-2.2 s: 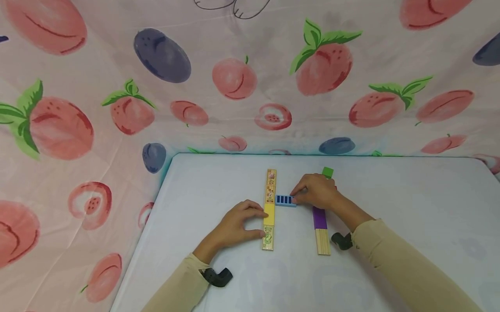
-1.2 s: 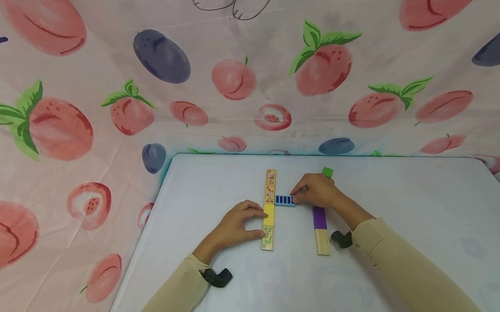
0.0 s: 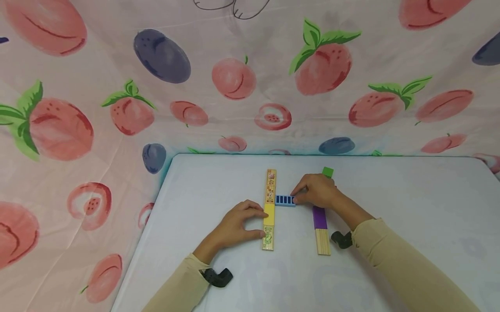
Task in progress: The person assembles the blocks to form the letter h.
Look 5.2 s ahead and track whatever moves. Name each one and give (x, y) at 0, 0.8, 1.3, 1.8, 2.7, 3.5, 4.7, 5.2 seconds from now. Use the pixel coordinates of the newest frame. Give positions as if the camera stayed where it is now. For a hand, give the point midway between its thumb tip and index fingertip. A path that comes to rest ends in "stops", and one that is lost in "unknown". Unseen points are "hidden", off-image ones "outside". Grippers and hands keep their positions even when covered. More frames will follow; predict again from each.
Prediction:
right hand: (293, 198) (308, 180) (327, 181) (333, 186) (333, 188) (334, 192) (332, 182) (324, 188)

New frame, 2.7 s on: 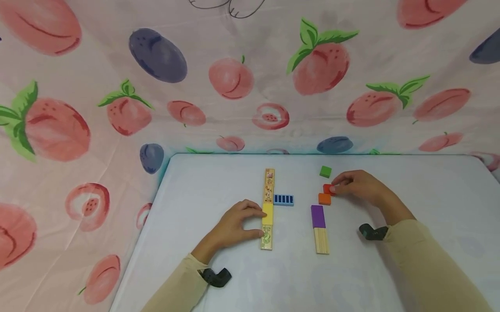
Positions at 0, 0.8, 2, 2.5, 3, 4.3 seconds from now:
red square block: (329, 189) (330, 189) (329, 183) (320, 189) (310, 195) (305, 199)
right hand: (332, 187) (333, 191) (330, 181) (322, 187) (313, 193) (308, 196)

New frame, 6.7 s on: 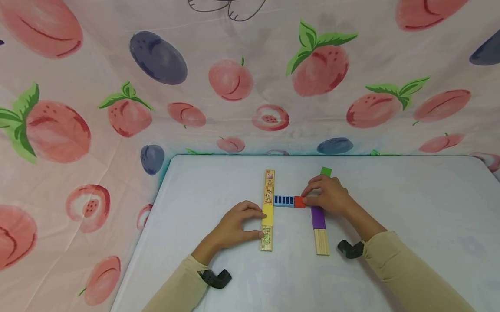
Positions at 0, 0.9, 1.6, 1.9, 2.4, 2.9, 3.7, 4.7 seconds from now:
orange square block: (325, 202) (325, 202) (325, 202) (325, 201) (324, 201) (324, 201) (314, 198) (311, 202)
right hand: (305, 199) (304, 199) (320, 189) (328, 197) (328, 200) (327, 201) (316, 196) (313, 199)

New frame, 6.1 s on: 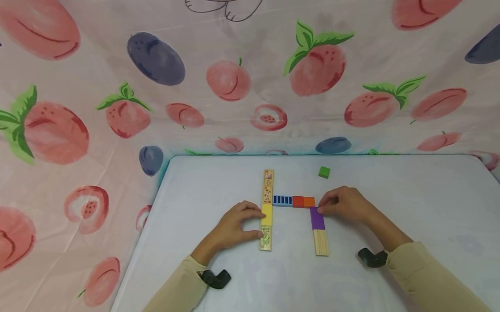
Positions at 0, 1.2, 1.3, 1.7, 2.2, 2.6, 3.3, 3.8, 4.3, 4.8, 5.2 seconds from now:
right hand: (319, 209) (322, 211) (322, 210) (325, 220) (331, 232) unknown

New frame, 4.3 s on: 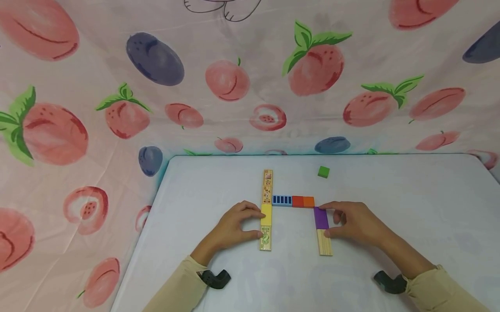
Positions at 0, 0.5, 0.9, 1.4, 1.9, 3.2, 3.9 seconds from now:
green square block: (323, 172) (323, 172) (323, 172) (323, 172) (323, 172) (321, 177) (322, 199)
right hand: (322, 222) (322, 221) (326, 204) (326, 178) (325, 171) (326, 176) (324, 198)

